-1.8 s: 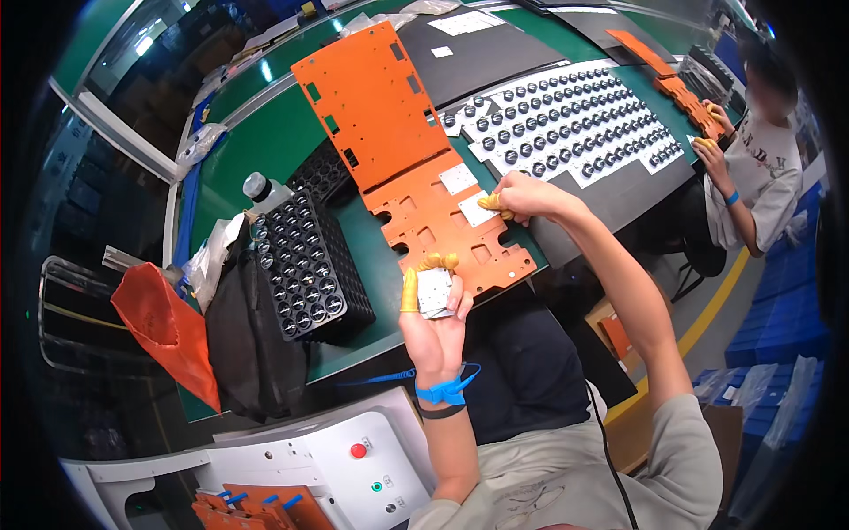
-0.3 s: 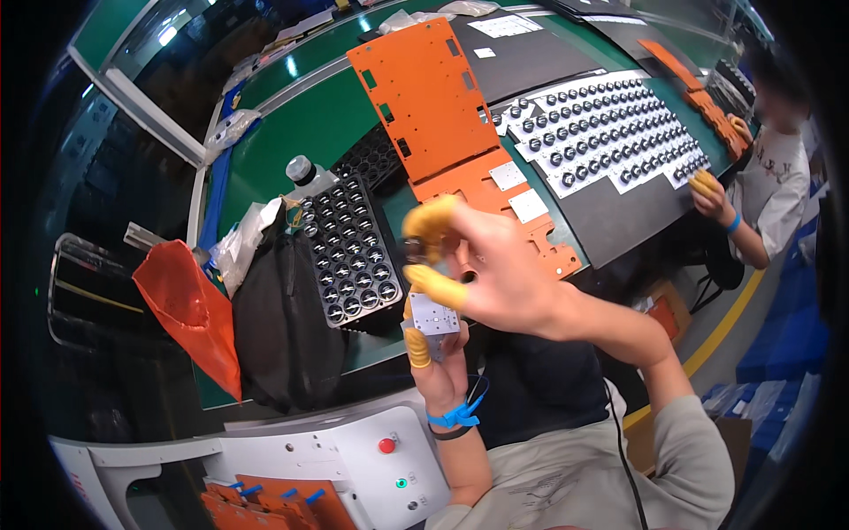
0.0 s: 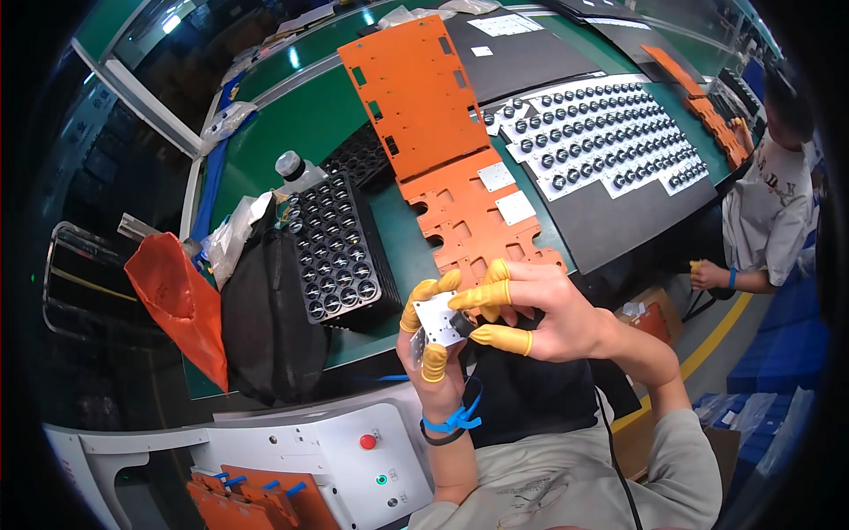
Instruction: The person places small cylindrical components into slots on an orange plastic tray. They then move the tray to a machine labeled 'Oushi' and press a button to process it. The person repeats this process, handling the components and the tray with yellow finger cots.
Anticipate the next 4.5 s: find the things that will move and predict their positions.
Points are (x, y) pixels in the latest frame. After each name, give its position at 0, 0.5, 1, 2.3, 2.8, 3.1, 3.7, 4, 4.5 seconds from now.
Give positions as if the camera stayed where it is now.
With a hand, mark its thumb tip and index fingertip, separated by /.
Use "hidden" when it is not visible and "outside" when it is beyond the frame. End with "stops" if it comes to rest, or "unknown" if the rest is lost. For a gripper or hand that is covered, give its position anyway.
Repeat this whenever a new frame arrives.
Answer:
stack of white square plates: (419, 347) (450, 338) (443, 331) (446, 297) (444, 302) (434, 340) (420, 368) (447, 344) (473, 324)
white square plate: (439, 318) (470, 313) (472, 307) (535, 245) stops
white square plate: hidden hidden hidden hidden hidden hidden (427, 349) (456, 330) (497, 296)
black cylindrical component: (463, 323) (485, 319) (481, 312) hidden hidden hidden hidden hidden hidden
black cylindrical component: hidden hidden hidden hidden hidden hidden hidden (388, 265) (528, 287)
left hand: (434, 346)/(426, 283) (474, 336)/(453, 276) (467, 319)/(461, 275) (460, 273)/(458, 258) (470, 318)/(446, 272) (440, 332)/(451, 306) (411, 355)/(424, 313) (439, 330)/(470, 316) (484, 313)/(491, 280)
right hand: (484, 334)/(461, 305) (511, 328)/(487, 304) (517, 318)/(491, 301) (536, 238)/(568, 257) (542, 241)/(580, 244) (418, 238)/(444, 228) (297, 228)/(312, 216) (394, 281)/(398, 254) (539, 296)/(524, 270)

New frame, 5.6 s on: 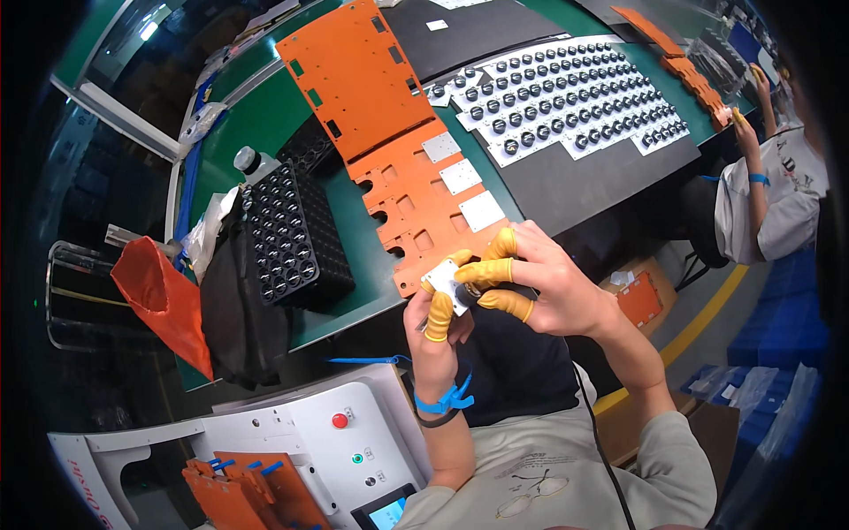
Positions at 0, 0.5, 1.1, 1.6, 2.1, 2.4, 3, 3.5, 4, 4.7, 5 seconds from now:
stack of white square plates: (427, 319) (422, 318) (463, 293) (488, 268) (454, 283) (458, 283) (470, 306) (425, 271) hidden hidden hidden
white square plate: (448, 285) (450, 285) (476, 251) (530, 230) (543, 258) (542, 260) (526, 283) (465, 228) (380, 180) (362, 186) (372, 182)
black cylindrical component: (466, 293) (462, 290) (488, 248) (527, 223) hidden hidden hidden hidden hidden hidden hidden
left hand: (440, 294)/(462, 262) (438, 291)/(460, 268) (496, 263)/(457, 224) (506, 242)/(499, 206) (476, 260)/(481, 231) (475, 265)/(480, 237) (505, 291)/(500, 280) (449, 235)/(439, 239) (368, 181)/(357, 188) (355, 190)/(348, 207) (366, 185)/(357, 204)
right hand: (487, 302)/(470, 273) (484, 298)/(464, 272) (495, 266)/(496, 233) (517, 241)/(530, 218) (524, 269)/(531, 251) (516, 275)/(521, 265) (511, 290)/(510, 269) (502, 251)/(496, 230) (562, 277)/(549, 279) (548, 297)/(536, 314) (546, 300)/(532, 313)

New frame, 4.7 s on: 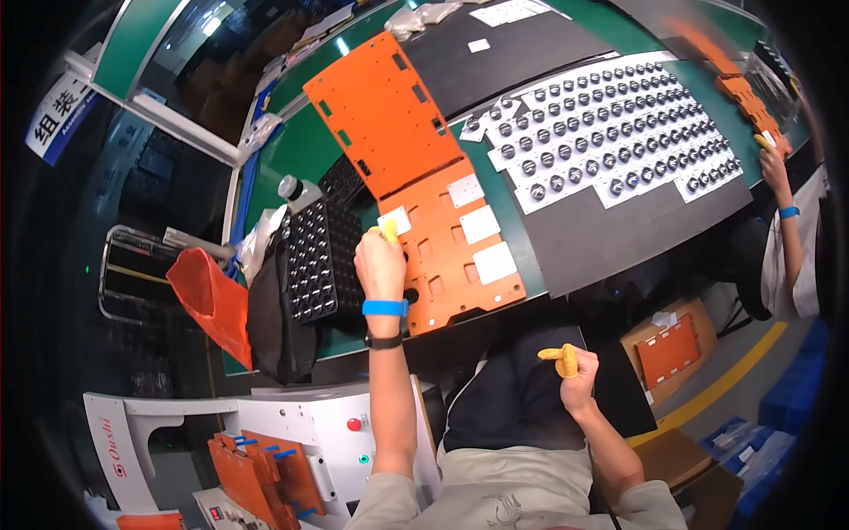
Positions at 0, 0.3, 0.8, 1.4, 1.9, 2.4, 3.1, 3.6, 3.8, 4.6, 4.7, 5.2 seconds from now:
stack of white square plates: hidden hidden hidden (398, 391) (383, 393) (364, 382) (377, 380) (383, 379) (431, 392) (412, 375) (406, 363) hidden
white square plate: hidden hidden hidden hidden (230, 405) (221, 390) (206, 386) (181, 382) (206, 390) (290, 424) (309, 415) (360, 291)
black cylindrical component: hidden hidden hidden hidden (286, 244) (389, 368) (399, 366) (404, 362) (427, 363) (448, 349) hidden hidden
left hand: (390, 223)/(384, 236) (401, 218)/(394, 234) (408, 264)/(394, 267) (387, 395)/(409, 361) (341, 367)/(387, 333) (358, 382)/(384, 318) (410, 381)/(373, 329) (389, 378)/(405, 326) (389, 363)/(452, 333) (454, 354)/(437, 333) (437, 341)/(430, 328) (385, 263)/(383, 273)
right hand: (563, 347)/(551, 360) (563, 348)/(550, 357) (597, 347)/(576, 350) (297, 232)/(317, 213) (284, 252)/(291, 234) (401, 377)/(386, 355) (411, 382)/(403, 354) (425, 387)/(402, 356) (439, 383)/(423, 354) (463, 352)/(449, 329) (469, 351)/(468, 323) (576, 369)/(552, 343)

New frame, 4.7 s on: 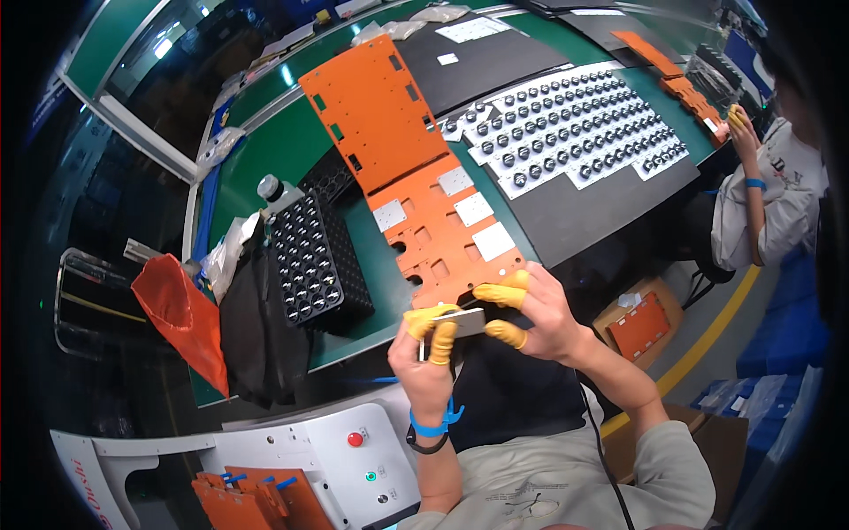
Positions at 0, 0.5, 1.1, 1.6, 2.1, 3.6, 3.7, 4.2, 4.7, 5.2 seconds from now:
white square plate: (459, 323) (392, 255) (402, 246) stops
white square plate: hidden hidden hidden hidden hidden hidden (412, 387) (423, 358) (440, 375) (432, 357)
black cylindrical component: hidden hidden hidden hidden hidden hidden (286, 281) (455, 341) (443, 367) (427, 349)
left hand: (452, 319)/(440, 311) (380, 256)/(375, 269) (390, 246)/(384, 259) (398, 248)/(389, 263) (404, 253)/(388, 266) (435, 337)/(409, 324) (424, 363)/(408, 346) (423, 376)/(397, 322) (451, 398)/(423, 327) (420, 365)/(424, 313)
right hand: (488, 321)/(484, 292) (583, 326)/(551, 313) (582, 338)/(541, 344) (566, 337)/(530, 347) (544, 330)/(512, 361) (267, 242)/(271, 223) (289, 294)/(283, 272) (465, 357)/(448, 321) (456, 380)/(444, 354) (446, 375)/(433, 343)

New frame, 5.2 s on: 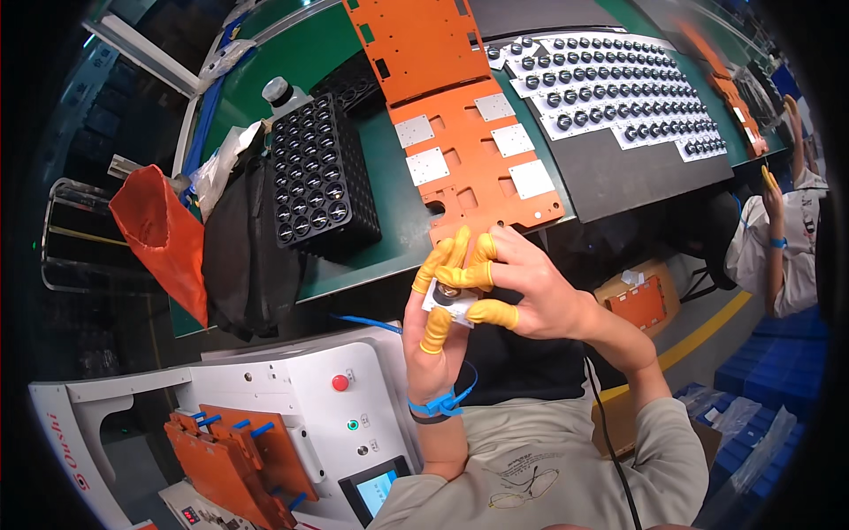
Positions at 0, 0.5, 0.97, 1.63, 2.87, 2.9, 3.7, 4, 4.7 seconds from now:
orange hinged fixture tray: (442, 93) (442, 93) (442, 93) (442, 93) (487, 143) (484, 148) (471, 161) (470, 160) (476, 168)
white square plate: (451, 301) (484, 295) (443, 241) (436, 209) hidden hidden hidden hidden hidden
black cylindrical component: (447, 290) (480, 285) hidden hidden hidden hidden hidden hidden hidden
left hand: (439, 309)/(445, 247) (480, 303)/(456, 258) (425, 237)/(417, 247) (424, 208)/(409, 225) (446, 210)/(444, 217) (444, 214)/(442, 221) (432, 211)/(423, 239) (445, 216)/(423, 236) (454, 254)/(434, 240)
right hand: (466, 324)/(456, 284) (483, 300)/(474, 266) (496, 280)/(491, 224) (515, 285)/(510, 235) (573, 139)/(568, 108) (569, 151)/(563, 121) (527, 195)/(536, 143) (514, 185)/(534, 138) (522, 163)/(509, 159)

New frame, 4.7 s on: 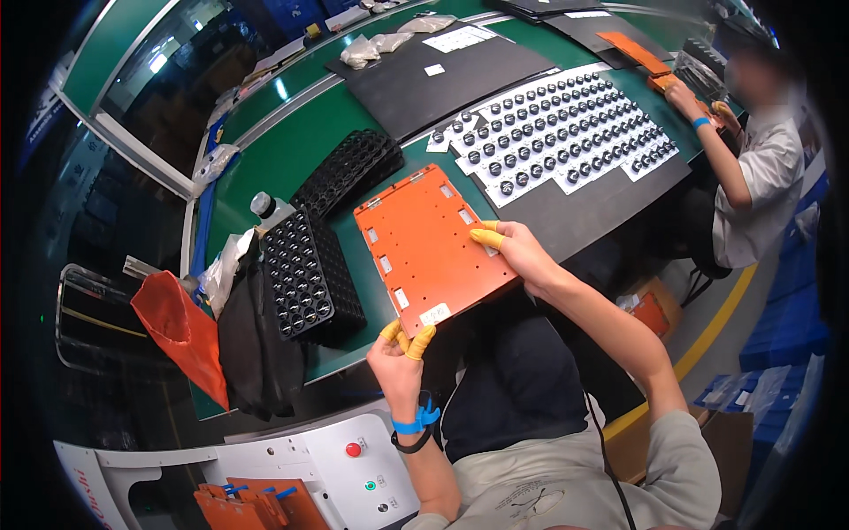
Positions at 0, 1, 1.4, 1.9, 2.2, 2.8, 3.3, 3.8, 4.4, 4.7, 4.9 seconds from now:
orange hinged fixture tray: (434, 249) (402, 278) (293, 391) (233, 468) outside outside outside outside outside outside outside
left hand: (429, 326)/(412, 316) (403, 411)/(406, 350) (406, 455)/(357, 425) (325, 515)/outside outside outside unknown
right hand: (473, 235)/(465, 232) (511, 382)/(515, 296) (447, 465)/(397, 381) (338, 463)/(332, 456) (411, 448)/(414, 444) (417, 471)/(397, 469) (423, 466)/(402, 476) (430, 464)/(407, 467) (426, 474)/(412, 477) (413, 510)/(401, 506) outside

